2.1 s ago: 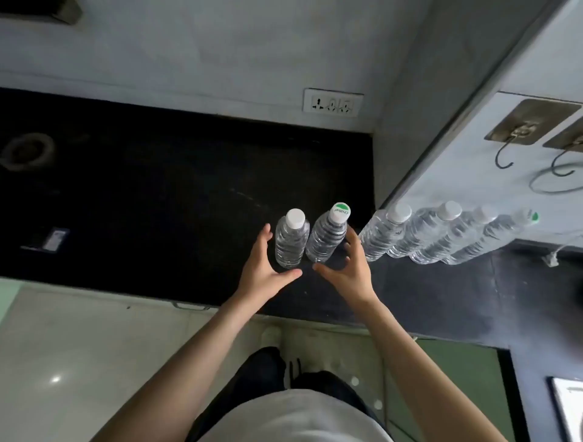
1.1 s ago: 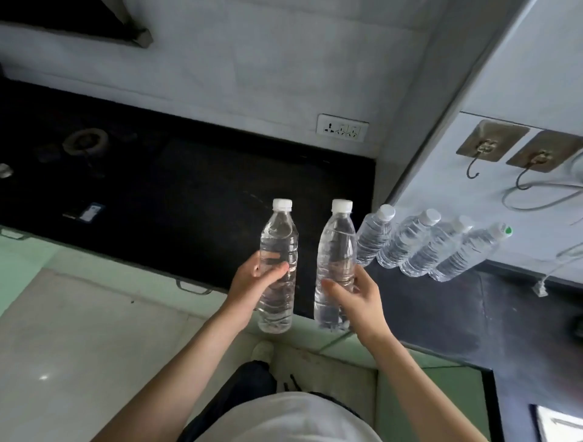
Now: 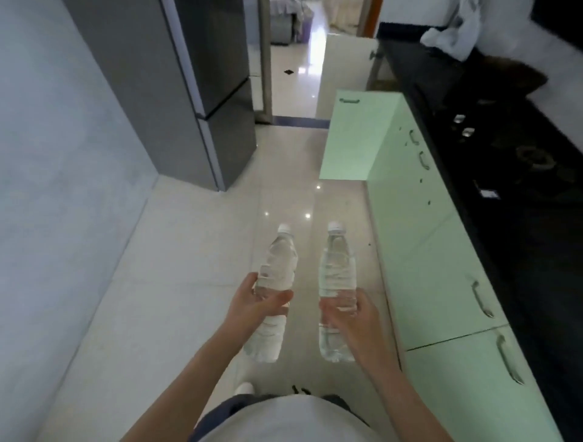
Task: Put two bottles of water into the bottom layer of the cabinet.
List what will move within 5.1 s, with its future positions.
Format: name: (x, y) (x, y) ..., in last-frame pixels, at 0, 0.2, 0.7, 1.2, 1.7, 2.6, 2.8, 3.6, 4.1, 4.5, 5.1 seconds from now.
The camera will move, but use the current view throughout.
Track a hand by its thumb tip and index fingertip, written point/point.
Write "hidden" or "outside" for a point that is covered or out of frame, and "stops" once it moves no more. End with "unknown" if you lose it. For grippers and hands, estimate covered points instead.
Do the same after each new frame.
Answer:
clear water bottle with white cap: (273, 293) (185, 282) (196, 199) (230, 91) (249, 38) (316, 2) outside (357, 57) (359, 113) (373, 134) (373, 135)
clear water bottle with green-marked cap: (337, 293) (259, 269) (256, 196) (283, 108) (292, 58) (340, 27) (345, 26) (360, 77) (362, 130) (375, 144) (377, 150)
left hand: (293, 295)/(275, 284) (206, 281)/(192, 276) (209, 203)/(200, 205) (240, 101)/(229, 94) (256, 49)/(251, 44) (319, 12)/(318, 9) (329, 10)/(330, 7) (354, 66)/(357, 66) (358, 120)/(361, 118) (372, 138)/(374, 136) (376, 138)/(377, 137)
right hand: (320, 305)/(331, 295) (242, 285)/(255, 275) (244, 203)/(251, 200) (271, 112)/(284, 108) (281, 58)/(293, 58) (331, 22)/(339, 24) (337, 21)/(342, 23) (356, 70)/(359, 75) (359, 123)/(362, 128) (371, 139)/(370, 140) (375, 143)/(374, 146)

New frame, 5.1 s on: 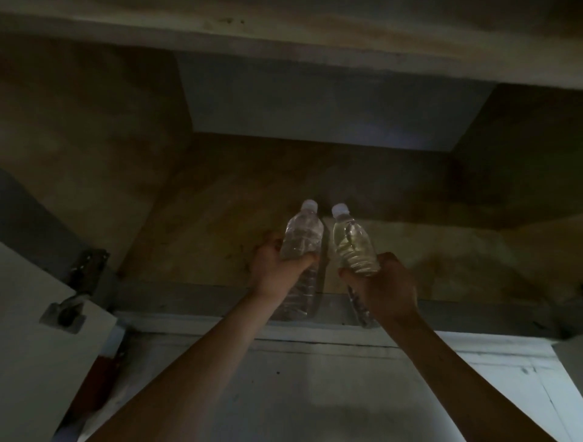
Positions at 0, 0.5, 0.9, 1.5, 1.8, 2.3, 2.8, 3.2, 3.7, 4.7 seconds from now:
clear water bottle with white cap: (300, 260) (293, 260) (305, 245) (309, 236) (310, 239) (347, 213) (347, 213) (347, 213) (347, 213) hidden
clear water bottle with green-marked cap: (356, 262) (350, 264) (343, 250) (342, 238) (343, 239) (370, 239) (370, 239) (370, 239) (370, 239) hidden
left hand: (319, 254)/(305, 243) (296, 287)/(289, 254) (318, 266)/(301, 234) (324, 253)/(309, 229) (323, 259)/(311, 235) (325, 345)/(298, 299) unknown
right hand: (342, 265)/(358, 274) (355, 284)/(359, 271) (342, 263)/(345, 250) (341, 252)/(342, 239) (343, 253)/(343, 242) (476, 317)/(467, 283) unknown

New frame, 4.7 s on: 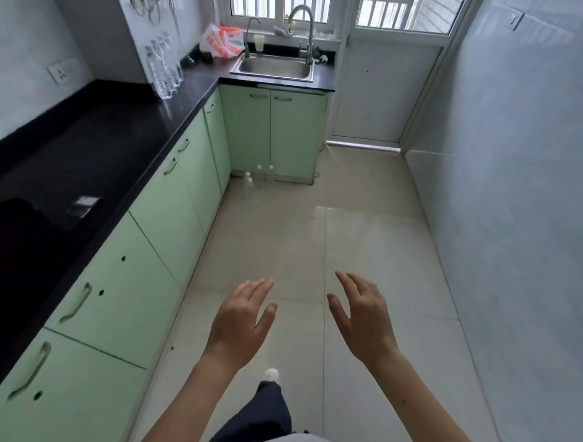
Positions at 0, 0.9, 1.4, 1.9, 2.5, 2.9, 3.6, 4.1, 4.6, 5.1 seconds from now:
clear water bottle with white cap: (159, 75) (159, 75) (159, 75) (159, 75) (159, 75) (159, 75) (148, 76) (152, 58) (187, 65) (235, 99)
clear water bottle with white cap: (167, 68) (167, 68) (167, 68) (167, 68) (167, 68) (167, 68) (153, 70) (158, 47) (187, 58) (215, 88)
left hand: (273, 302)/(271, 284) (265, 94)/(259, 97) (235, 87)/(229, 90) (198, 65)/(190, 71) (174, 68)/(153, 68) (167, 74)/(146, 72) (158, 77)/(141, 74) (160, 59)/(150, 58) (189, 60)/(183, 67) (230, 94)/(230, 100)
right hand: (332, 293)/(338, 276) (291, 94)/(291, 93) (253, 80)/(251, 78) (213, 58)/(208, 59) (179, 59)/(172, 54) (165, 70)/(165, 63) (155, 73)/(156, 68) (162, 51)/(161, 47) (192, 60)/(188, 59) (223, 90)/(213, 87)

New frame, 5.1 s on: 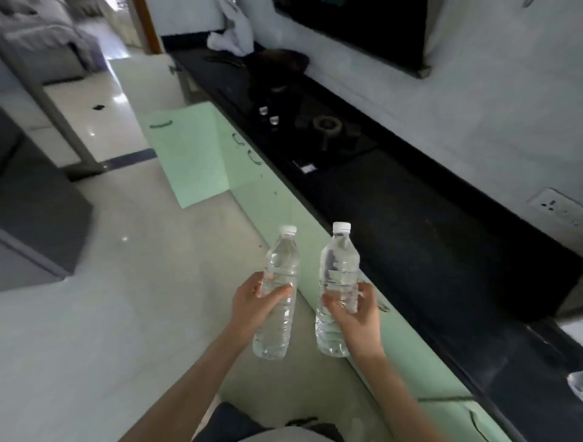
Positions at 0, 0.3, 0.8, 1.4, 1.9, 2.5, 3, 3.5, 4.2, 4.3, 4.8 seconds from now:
clear water bottle with white cap: (278, 293) (113, 299) (3, 257) (0, 133) (15, 73) (79, 43) (121, 46) (159, 88) (208, 140) (211, 139) (216, 142)
clear water bottle with white cap: (337, 290) (189, 280) (69, 226) (65, 125) (69, 81) (117, 56) (138, 60) (168, 100) (218, 157) (222, 159) (228, 160)
left hand: (291, 289)/(282, 283) (128, 287)/(119, 285) (13, 249)/(7, 255) (9, 130)/(5, 136) (24, 72)/(23, 77) (86, 43)/(87, 47) (126, 49)/(126, 51) (164, 91)/(164, 93) (210, 139)/(211, 140) (213, 137)/(214, 139) (218, 141)/(216, 143)
right hand: (323, 300)/(341, 290) (176, 290)/(197, 277) (58, 237)/(79, 224) (58, 131)/(68, 129) (57, 82)/(73, 83) (109, 53)/(119, 57) (134, 57)/(139, 61) (165, 99)/(170, 102) (214, 156)/(215, 157) (218, 157)/(218, 160) (226, 156)/(225, 158)

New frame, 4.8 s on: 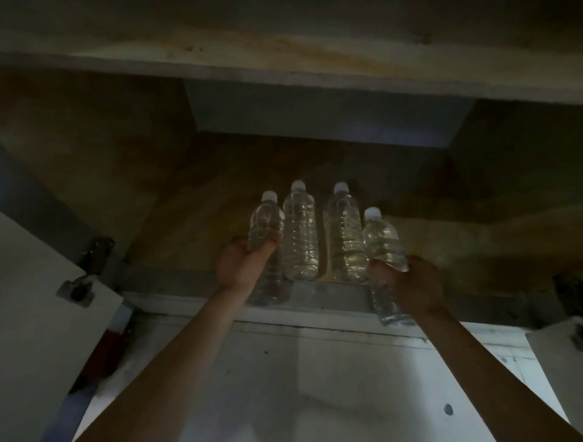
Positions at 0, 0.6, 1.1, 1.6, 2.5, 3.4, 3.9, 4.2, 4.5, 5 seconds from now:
clear water bottle with white cap: (266, 248) (268, 240) (272, 227) (270, 227) (274, 221) (314, 217) (314, 217) (314, 217) hidden hidden
clear water bottle with white cap: (386, 266) (374, 252) (371, 236) (371, 235) (370, 232) outside outside hidden hidden hidden
left hand: (279, 235)/(273, 253) (277, 249)/(273, 235) (275, 234)/(277, 223) (276, 239)/(271, 225) (283, 248)/(267, 222) unknown
right hand: (371, 261)/(376, 268) (368, 263)/(372, 252) (364, 247)/(368, 235) (361, 246)/(368, 231) (357, 256)/(370, 235) unknown

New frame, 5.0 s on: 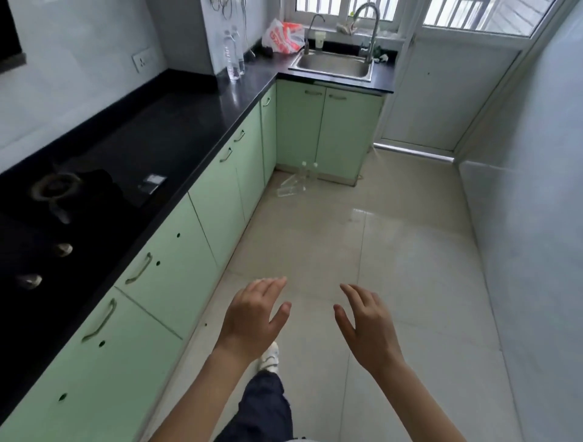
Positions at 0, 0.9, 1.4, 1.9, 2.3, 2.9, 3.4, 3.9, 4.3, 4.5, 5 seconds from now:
clear water bottle with white cap: (231, 57) (231, 57) (231, 57) (231, 57) (231, 57) (232, 56) (223, 53) (322, 114) (405, 172) (408, 213) (456, 433)
clear water bottle with green-marked cap: (239, 52) (239, 52) (239, 52) (239, 52) (239, 52) (242, 55) (224, 43) (292, 104) (349, 159) (348, 203) (321, 419)
left hand: (286, 303)/(283, 286) (262, 98)/(258, 102) (253, 76)/(249, 80) (236, 54)/(227, 49) (239, 64)/(221, 63) (243, 63)/(232, 64) (230, 58)/(225, 61) (318, 116)/(321, 124) (396, 172)/(404, 183) (397, 212)/(406, 222) (429, 413)/(448, 428)
right hand: (338, 305)/(344, 290) (296, 105)/(299, 107) (276, 76)/(277, 77) (256, 56)/(257, 49) (244, 59)/(240, 49) (244, 63)/(242, 57) (235, 53)/(227, 48) (303, 111)/(294, 109) (358, 162)/(347, 164) (357, 204)/(346, 206) (343, 400)/(316, 412)

